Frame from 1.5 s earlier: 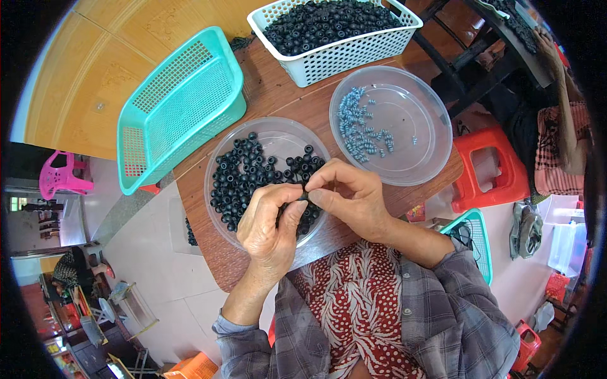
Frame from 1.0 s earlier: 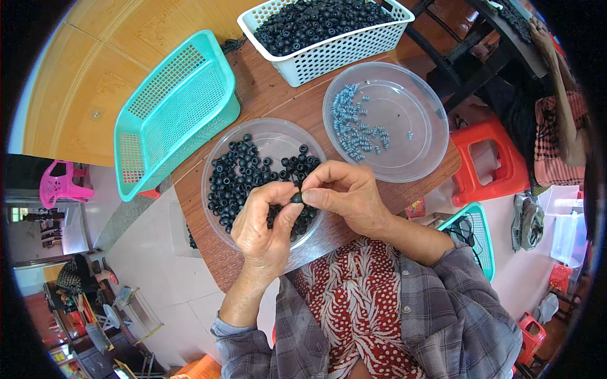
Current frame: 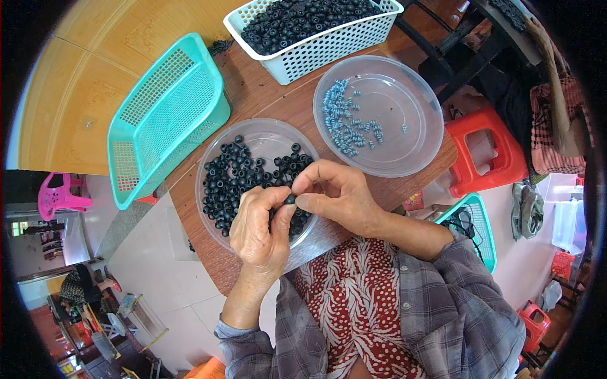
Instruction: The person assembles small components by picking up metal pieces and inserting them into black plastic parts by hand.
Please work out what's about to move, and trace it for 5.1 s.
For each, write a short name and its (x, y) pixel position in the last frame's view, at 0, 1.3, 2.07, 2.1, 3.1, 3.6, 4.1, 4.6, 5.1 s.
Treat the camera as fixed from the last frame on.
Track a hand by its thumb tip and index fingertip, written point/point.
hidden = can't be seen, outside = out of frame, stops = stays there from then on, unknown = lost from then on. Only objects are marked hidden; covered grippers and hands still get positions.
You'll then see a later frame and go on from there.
round black plastic bead: (290, 199) hidden (286, 283) (287, 263) (318, 186) (316, 190) stops
left hand: (292, 205)/(283, 195) (264, 378)/(295, 345) (270, 304)/(277, 285) (278, 276)/(271, 244) (311, 191)/(303, 176) (308, 194)/(300, 183) (314, 199)/(299, 188) (306, 200)/(299, 189) (307, 198)/(301, 188)
right hand: (301, 202)/(297, 190) (406, 146)/(406, 141) (399, 130)/(403, 124) (402, 128)/(406, 123) (334, 173)/(329, 175) (323, 190)/(320, 184) (322, 193)/(325, 189) (402, 146)/(402, 136) (402, 151)/(402, 144)

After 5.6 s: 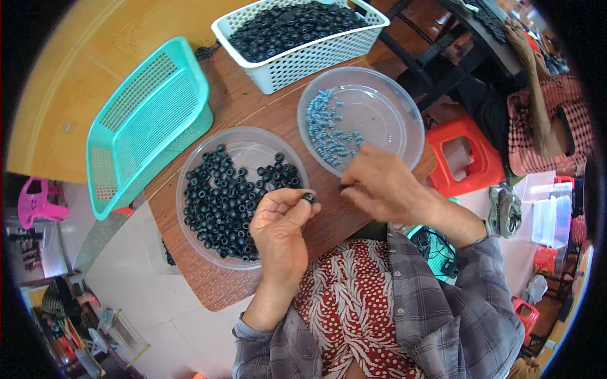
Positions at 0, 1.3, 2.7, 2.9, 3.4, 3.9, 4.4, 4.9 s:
round black plastic bead: (308, 198) (294, 210) (288, 206) (285, 206) (290, 208) (287, 209) (298, 214) (292, 208)
small black plastic plug: (342, 188) (301, 209) hidden hidden hidden hidden hidden hidden
left hand: (304, 203)/(296, 193) (295, 219)/(281, 211) (283, 213)/(269, 204) (279, 213)/(265, 205) (292, 218)/(269, 210) (289, 218)/(271, 212) (297, 219)/(280, 212) (287, 212)/(274, 202)
right hand: (352, 191)/(353, 182) (305, 214)/(308, 205) (298, 211)/(292, 197) (291, 216)/(288, 197) (299, 211)/(298, 200) (299, 214)/(299, 204) (311, 218)/(307, 210) (309, 205)/(302, 198)

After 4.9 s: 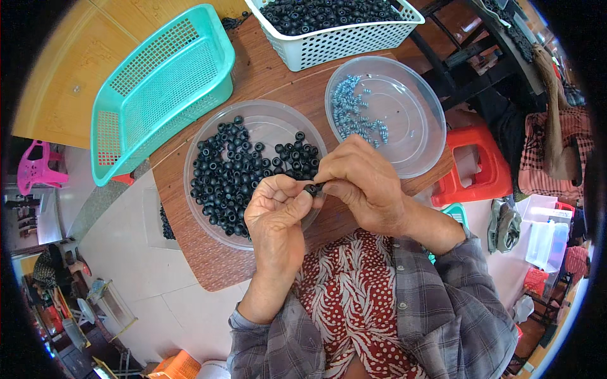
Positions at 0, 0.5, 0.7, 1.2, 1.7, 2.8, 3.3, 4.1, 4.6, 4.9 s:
round black plastic bead: (311, 190) (314, 191) (314, 191) (309, 188) (312, 192) (376, 27) hidden hidden hidden hidden
round black plastic bead: hidden hidden hidden hidden hidden hidden hidden hidden (279, 153) (288, 178)
left hand: (304, 195)/(291, 183) (306, 196)/(293, 184) (307, 196)/(293, 184) (304, 195)/(288, 185) (306, 199)/(289, 187) (275, 158)/(289, 144) (269, 157)/(283, 144) (275, 156)/(279, 143) (280, 157)/(275, 145) (280, 182)/(280, 171)
right hand: (329, 190)/(325, 181) (325, 191)/(321, 181) (326, 191)/(321, 181) (322, 192)/(319, 179) (317, 200)/(317, 182) (374, 39)/(374, 26) (335, 23)/(334, 9) (411, 139)/(413, 132) (413, 133)/(410, 125) (379, 159)/(377, 146)

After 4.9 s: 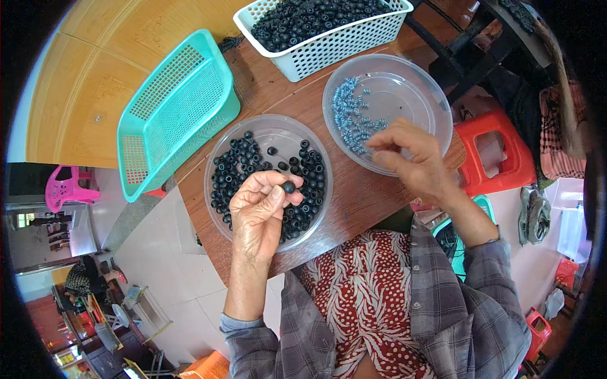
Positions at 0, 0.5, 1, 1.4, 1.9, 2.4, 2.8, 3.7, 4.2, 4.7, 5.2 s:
round black plastic bead: (288, 187) (301, 202) (306, 204) (309, 205) (309, 210) (309, 215) (313, 216) (319, 217) (304, 220) (287, 234) (285, 231)
small metal spring: (368, 152) (323, 194) hidden hidden hidden hidden hidden hidden hidden hidden hidden
left hand: (281, 191)/(281, 181) (304, 210)/(291, 194) (304, 210)/(292, 191) (304, 209)/(304, 189) (308, 219)/(307, 193) (307, 220)/(300, 189) (312, 223)/(298, 187) (320, 226)/(303, 197) (306, 228)/(294, 215) (284, 240)/(275, 231) (282, 236)/(275, 229)
right hand: (379, 160)/(375, 147) (330, 203)/(326, 191) (316, 208)/(312, 198) (315, 206)/(314, 198) (317, 213)/(319, 204) (315, 209)/(314, 204) (322, 216)/(321, 207) (332, 220)/(321, 211) (336, 242)/(315, 220) (318, 181)/(307, 178) (308, 173)/(302, 171)

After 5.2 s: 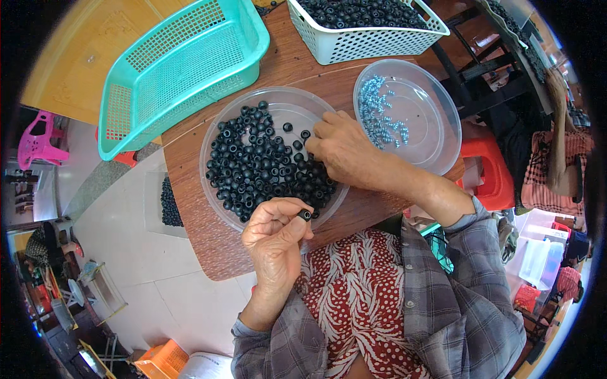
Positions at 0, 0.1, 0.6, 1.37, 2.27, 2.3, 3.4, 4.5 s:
round black plastic bead: (304, 215) (304, 216) (304, 215) hidden (296, 198) (296, 197) (304, 198) (319, 201)
right hand: (324, 158)/(318, 154) (328, 154)/(321, 150) (318, 164)/(317, 157) (320, 159)/(316, 151) (315, 189)/(312, 178) (315, 192)/(312, 182) (320, 203)/(313, 189) (329, 203)/(327, 193)

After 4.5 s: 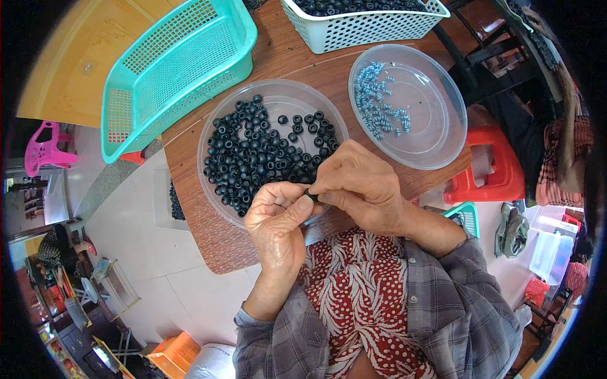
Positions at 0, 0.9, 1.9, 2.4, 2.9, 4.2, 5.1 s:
right hand: (322, 197)/(318, 187) (328, 197)/(325, 178) (341, 3)/outside (377, 44)/(377, 38) (418, 110)/(417, 104) (407, 134)/(409, 130) (412, 127)/(407, 134)

